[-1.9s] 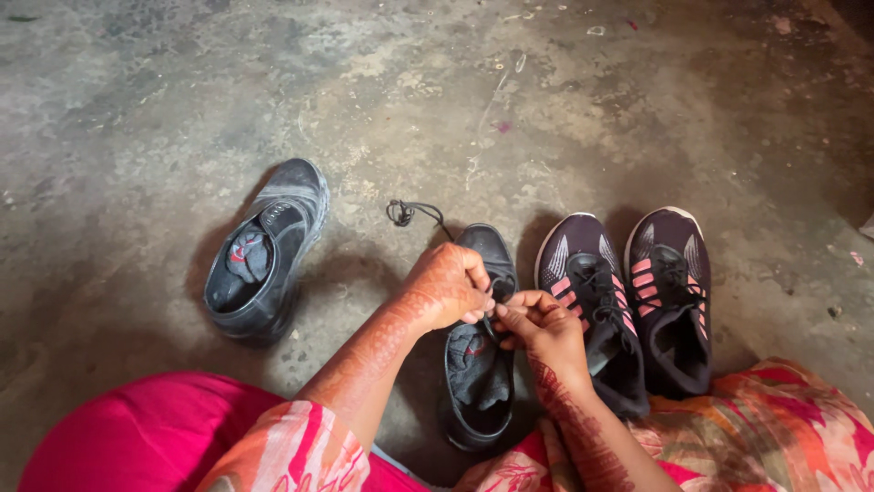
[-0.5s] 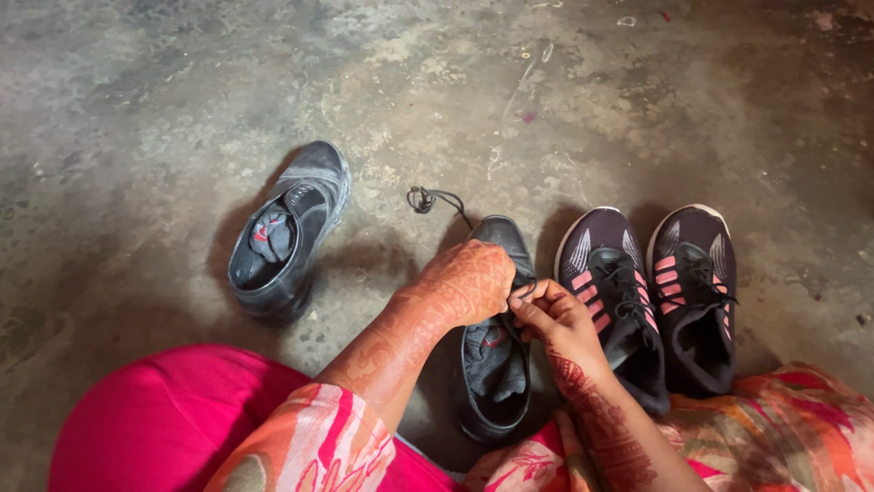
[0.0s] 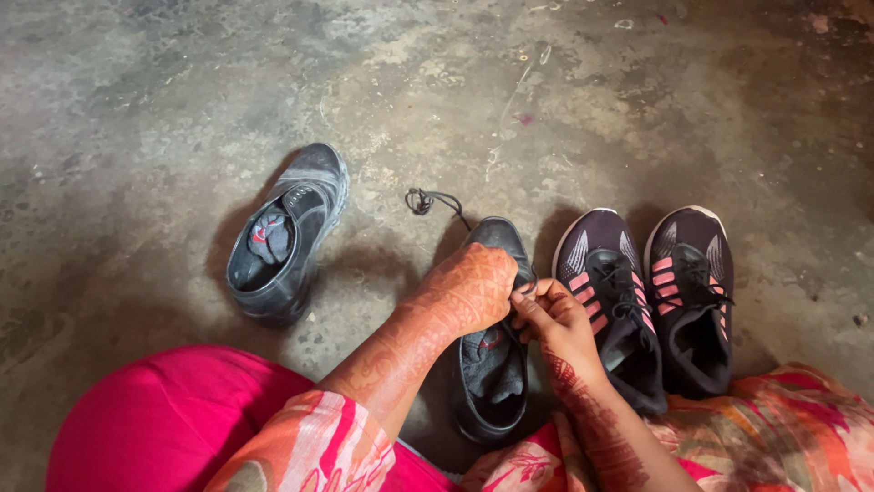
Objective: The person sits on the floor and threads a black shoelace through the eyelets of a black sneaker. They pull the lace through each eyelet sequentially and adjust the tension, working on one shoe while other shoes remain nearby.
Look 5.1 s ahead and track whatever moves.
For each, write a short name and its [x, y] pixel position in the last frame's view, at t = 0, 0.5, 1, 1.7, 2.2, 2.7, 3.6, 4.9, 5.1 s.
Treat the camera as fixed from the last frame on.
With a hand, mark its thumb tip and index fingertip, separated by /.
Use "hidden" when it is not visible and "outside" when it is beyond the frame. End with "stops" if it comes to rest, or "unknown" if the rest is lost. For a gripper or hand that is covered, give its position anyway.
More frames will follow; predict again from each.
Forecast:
black shoelace: [523, 291] [525, 285] [528, 285] hidden hidden [504, 311] [498, 302] [505, 280] [515, 285]
left hand: [502, 295]/[502, 290] [510, 291]/[500, 289] [512, 295]/[508, 291] [502, 307]/[500, 296] [509, 305]/[484, 307] [491, 305]/[493, 306] [470, 282]/[472, 282] [504, 278]/[504, 267] [497, 280]/[492, 281]
right hand: [519, 298]/[522, 296] [520, 293]/[521, 295] [522, 292]/[525, 293] [502, 318]/[518, 294] [500, 323]/[520, 311] [515, 318]/[511, 320] [526, 314]/[531, 301] [504, 292]/[496, 297] [515, 291]/[503, 294]

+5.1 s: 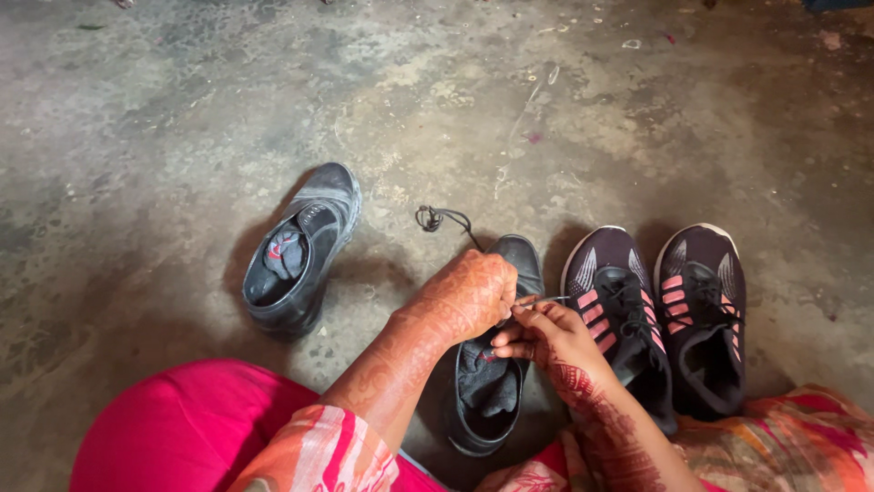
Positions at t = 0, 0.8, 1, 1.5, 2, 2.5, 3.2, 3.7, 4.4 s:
dusty black lace-up shoe: [300, 250] [300, 250] [300, 250] [300, 250] [300, 250] [300, 250] [300, 250] [300, 250] [300, 233]
black shoelace: [526, 303] [517, 309] [513, 311] [507, 305] [507, 300] [515, 312] [504, 307] [496, 314] [536, 282]
left hand: [508, 299]/[503, 300] [492, 332]/[493, 315] [494, 323]/[494, 309] [497, 317]/[498, 304] [504, 318]/[497, 305] [503, 319]/[506, 305] [495, 305]/[501, 291] [479, 310]/[473, 299] [373, 242]/[364, 223]
right hand: [526, 309]/[514, 311] [534, 308]/[521, 309] [534, 315]/[521, 313] [514, 328]/[520, 313] [513, 327]/[523, 310] [522, 322]/[527, 312] [511, 313]/[518, 305] [509, 331]/[518, 327] [518, 347]/[529, 299]

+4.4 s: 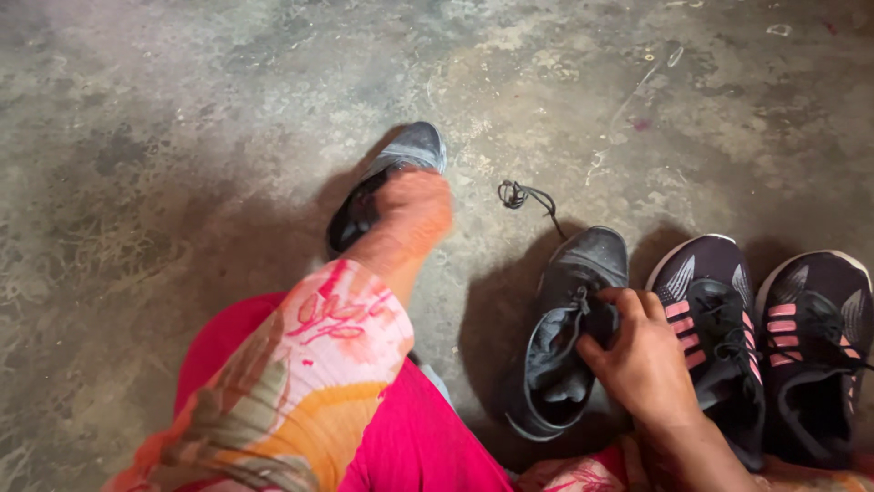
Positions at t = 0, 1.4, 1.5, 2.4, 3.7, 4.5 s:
black lace-up shoe: [567, 332] [606, 282] stops
dusty black lace-up shoe: [384, 189] [525, 280] [522, 281] [509, 299] [517, 291] [517, 291]
long black shoelace: [523, 195] [523, 195] [523, 195] [523, 195] [572, 223] [558, 235]
left hand: [451, 209]/[444, 190] [494, 267]/[493, 260] [511, 262]/[513, 251] [511, 281]/[510, 256] [563, 228]/[570, 191] [505, 196]/[506, 201]
right hand: [583, 339]/[605, 292] [550, 320]/[553, 274] [548, 314]/[551, 274] [538, 315]/[555, 285] [584, 234]/[579, 225] [605, 259]/[608, 256]

